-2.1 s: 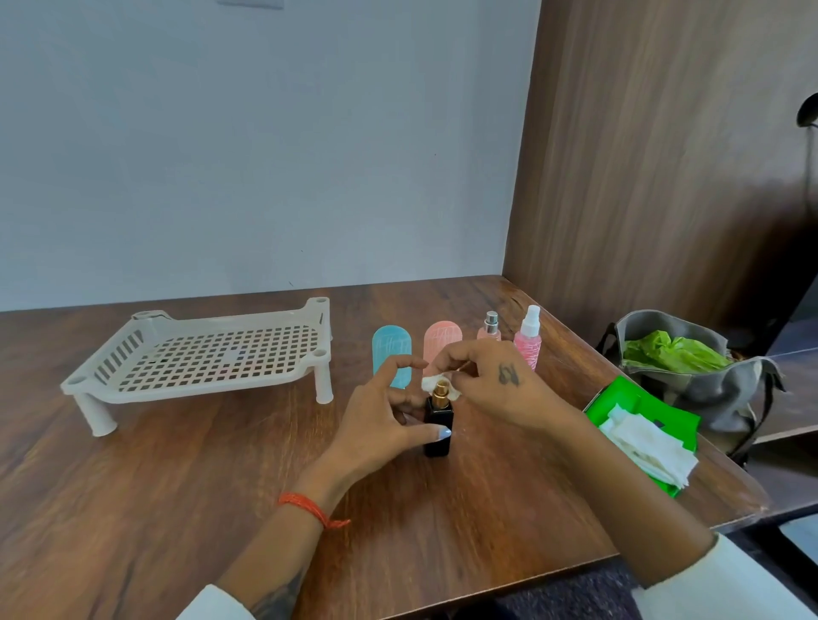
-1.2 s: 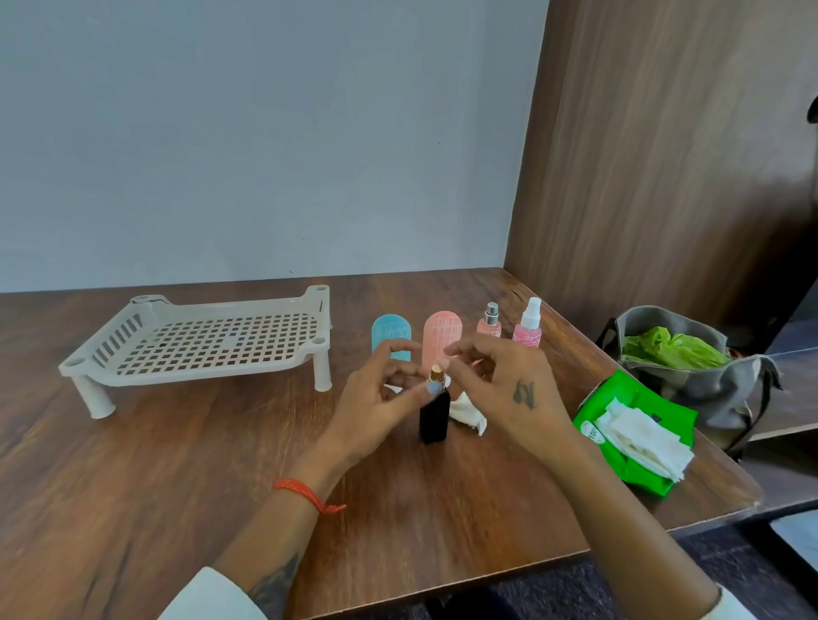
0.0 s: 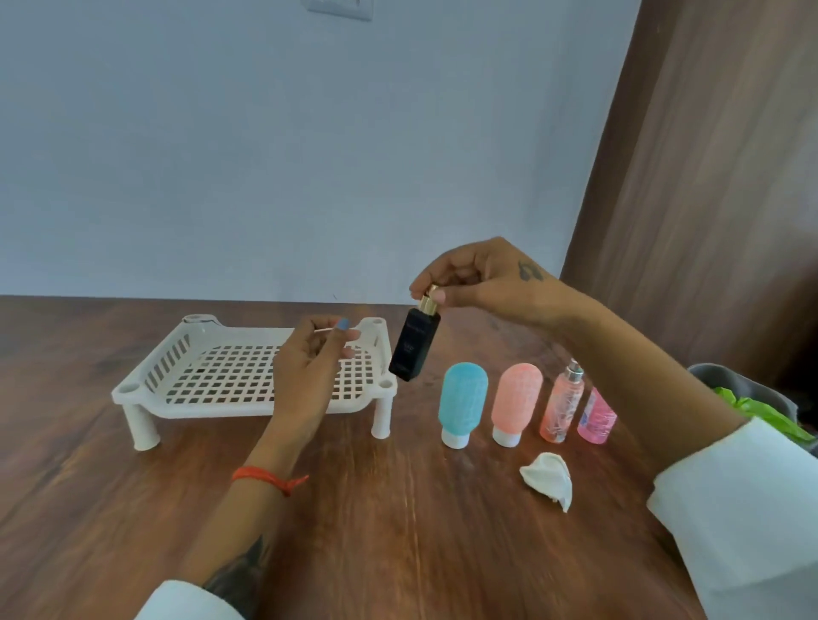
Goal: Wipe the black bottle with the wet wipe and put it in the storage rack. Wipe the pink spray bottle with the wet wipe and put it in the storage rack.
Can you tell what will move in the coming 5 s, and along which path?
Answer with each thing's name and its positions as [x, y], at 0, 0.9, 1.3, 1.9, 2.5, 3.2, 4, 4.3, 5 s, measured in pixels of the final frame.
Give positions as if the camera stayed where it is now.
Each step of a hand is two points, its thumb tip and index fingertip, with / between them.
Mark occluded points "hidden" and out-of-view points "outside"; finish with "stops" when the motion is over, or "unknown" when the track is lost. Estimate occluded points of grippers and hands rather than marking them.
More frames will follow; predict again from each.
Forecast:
black perfume bottle with gold top: [415, 337] [366, 355] stops
pink spray bottle with white nozzle: [597, 417] [597, 417] [597, 417] [597, 417] [597, 417] [597, 417] [585, 425] [502, 466] [502, 475]
left hand: [344, 319]/[345, 321] [329, 326]/[331, 327] [329, 323]/[332, 323] [331, 324]/[332, 323] [390, 319]/[368, 283] [529, 433]/[517, 384] [519, 422]/[499, 381] [506, 409]/[501, 379] [523, 431]/[534, 391]
right hand: [434, 295]/[416, 289] [369, 323]/[351, 320] [365, 323]/[346, 319] [369, 326]/[349, 322] [418, 309]/[405, 284] [608, 381]/[622, 338] [586, 396]/[593, 360] [500, 444]/[511, 401] [541, 465]/[535, 438]

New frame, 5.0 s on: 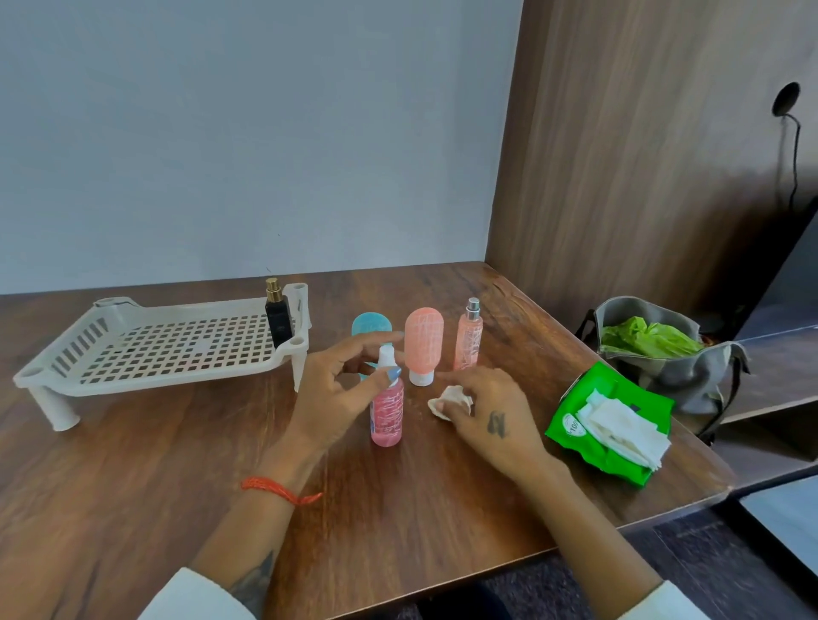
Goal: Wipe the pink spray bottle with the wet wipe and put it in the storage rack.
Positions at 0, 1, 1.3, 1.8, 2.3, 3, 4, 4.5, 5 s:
crumpled white wet wipe: [450, 401] [376, 386] [409, 389] [401, 394] [394, 390] [395, 395] [391, 392] [404, 395] [405, 391]
left hand: [400, 362]/[407, 326] [378, 363]/[373, 335] [379, 366]/[379, 335] [377, 368]/[381, 339] [378, 365]/[381, 337] [379, 364]/[379, 336] [380, 367]/[393, 341] [375, 363]/[391, 339] [376, 361]/[388, 334]
right hand: [439, 394]/[437, 373] [387, 393]/[377, 383] [406, 371]/[404, 361] [400, 373]/[395, 370] [396, 382]/[390, 375] [402, 390]/[395, 384] [399, 395]/[390, 384] [409, 395]/[402, 383] [412, 393]/[405, 383]

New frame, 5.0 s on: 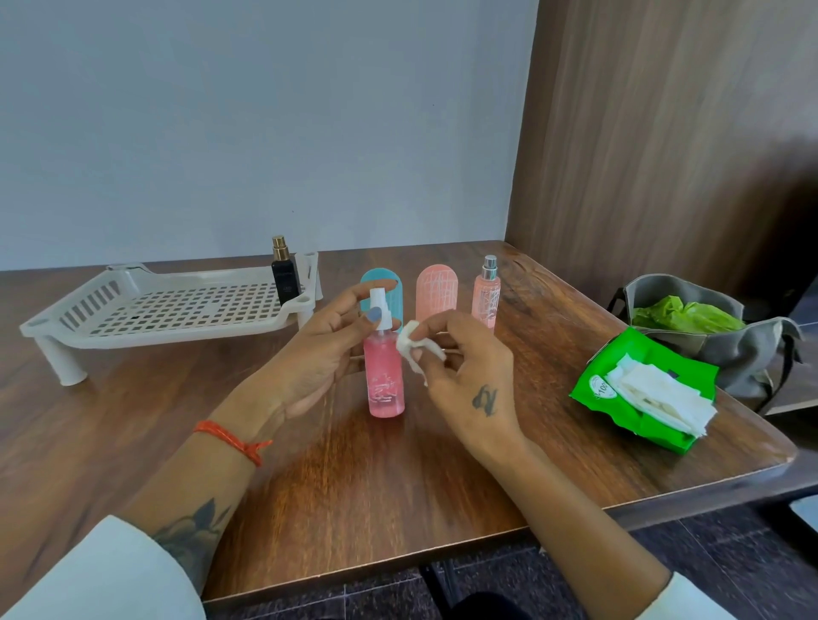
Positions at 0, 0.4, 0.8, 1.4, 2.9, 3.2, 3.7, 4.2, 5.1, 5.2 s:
crumpled white wet wipe: [414, 345] [409, 385] [403, 374] [389, 392] [399, 413] [388, 346] [392, 418] [396, 344] [406, 336] [411, 335]
pink spray bottle with white nozzle: [383, 363] [383, 363] [382, 360] [382, 357] [385, 363] [387, 379] [383, 363] [396, 372] stops
right hand: [422, 349]/[414, 334] [414, 382]/[404, 377] [409, 378]/[397, 369] [397, 397]/[382, 386] [400, 411]/[386, 417] [405, 362]/[382, 337] [406, 422]/[394, 437] [415, 350]/[389, 331] [424, 339]/[404, 325] [423, 341]/[412, 326]

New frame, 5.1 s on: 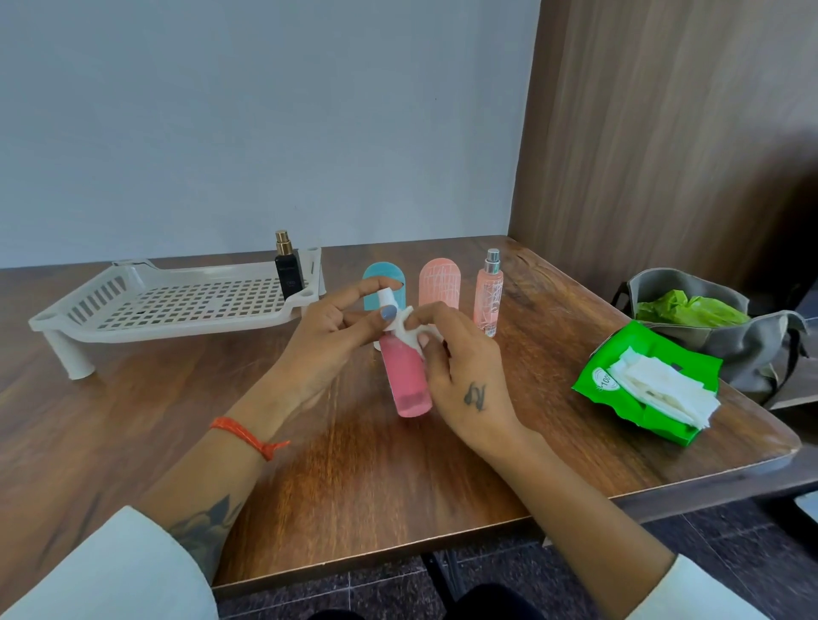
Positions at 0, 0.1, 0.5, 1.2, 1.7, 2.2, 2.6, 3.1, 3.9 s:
crumpled white wet wipe: [409, 329] [414, 328] [409, 338] [416, 337] [406, 411] [411, 329] [411, 329] [405, 335] [408, 336]
right hand: [426, 332]/[407, 318] [426, 334]/[415, 319] [424, 337]/[410, 312] [424, 341]/[414, 320] [416, 411]/[392, 410] [434, 323]/[415, 319] [428, 325]/[412, 319] [428, 337]/[411, 323] [421, 335]/[409, 324]

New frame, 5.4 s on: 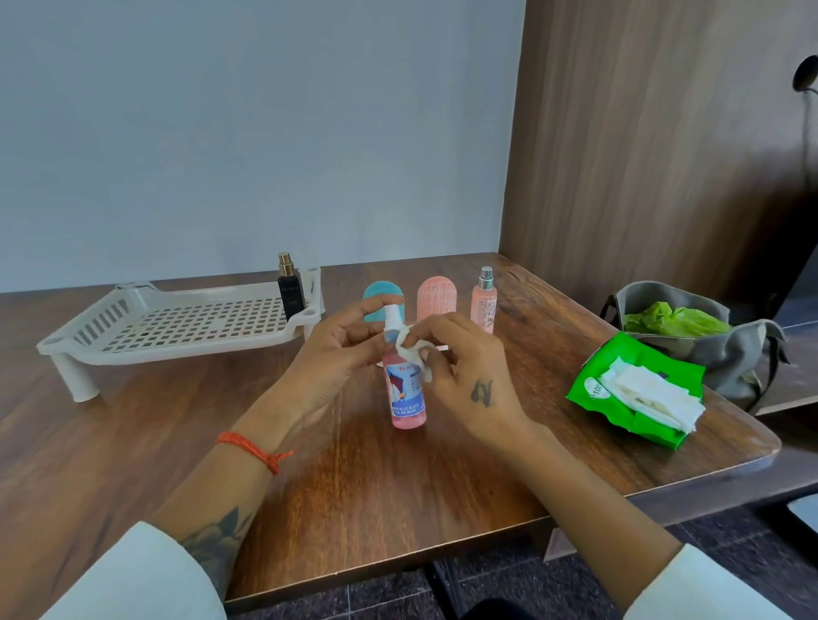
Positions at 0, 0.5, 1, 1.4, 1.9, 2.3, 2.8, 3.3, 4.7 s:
crumpled white wet wipe: [413, 349] [418, 371] [404, 397] [445, 362] [372, 311] [387, 326] [368, 314] [401, 302] [444, 386]
pink spray bottle with white nozzle: [403, 377] [401, 369] [393, 339] [388, 352] [390, 374] [391, 375] [389, 368] [390, 367] [359, 340]
left hand: [395, 333]/[402, 298] [390, 322]/[391, 293] [376, 302]/[365, 265] [381, 310]/[378, 275] [396, 346]/[390, 276] [401, 351]/[386, 272] [409, 354]/[383, 276] [404, 353]/[386, 276] [282, 236]/[296, 224]
right hand: [426, 341]/[411, 337] [432, 386]/[413, 368] [417, 400]/[414, 381] [457, 367]/[445, 349] [403, 344]/[385, 318] [424, 375]/[392, 342] [391, 325]/[365, 319] [422, 306]/[406, 306] [361, 282]/[353, 273]

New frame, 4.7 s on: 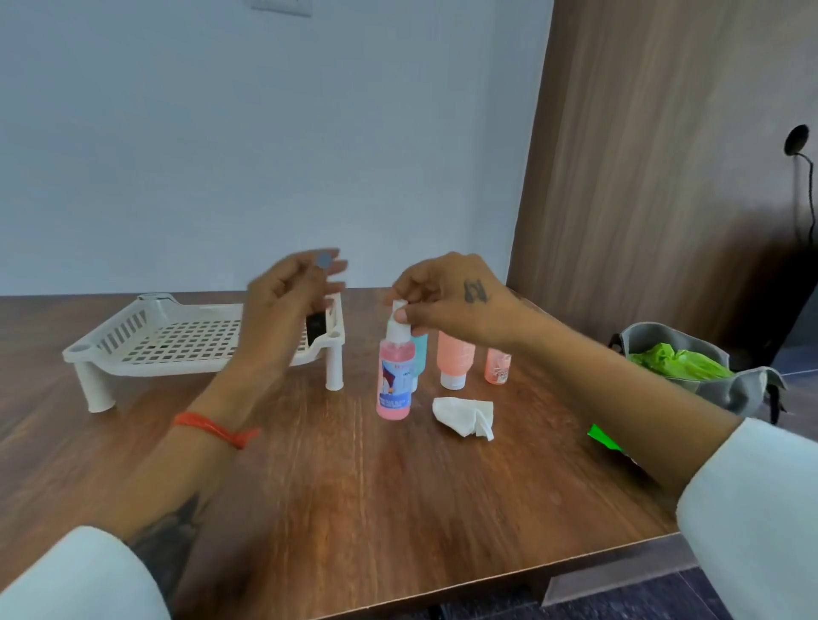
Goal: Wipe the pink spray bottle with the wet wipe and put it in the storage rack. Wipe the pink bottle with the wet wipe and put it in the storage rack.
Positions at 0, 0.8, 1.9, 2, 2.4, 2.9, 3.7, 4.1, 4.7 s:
crumpled white wet wipe: [465, 417] [465, 417] [465, 417] [465, 417] [465, 417] [465, 417] [465, 417] [465, 417] [443, 346]
pink spray bottle with white nozzle: [396, 367] [260, 292] [274, 317] stops
slim peach-pink bottle with silver top: [497, 366] [497, 366] [497, 366] [497, 366] [497, 366] [502, 347] [425, 399] stops
left hand: [324, 261]/[338, 250] [235, 268]/[244, 266] [252, 249]/[244, 233] [289, 250]/[275, 225] [448, 325]/[430, 284] [421, 374]/[424, 334] [422, 347]/[421, 316] [415, 350]/[417, 327] [408, 347]/[405, 334]
right hand: [396, 309]/[389, 301] [258, 248]/[254, 239] [285, 242]/[288, 225] [310, 238]/[314, 218] [472, 274]/[472, 244] [511, 314]/[498, 299] [421, 360]/[431, 331] [449, 366]/[448, 344] [446, 344]/[437, 334]

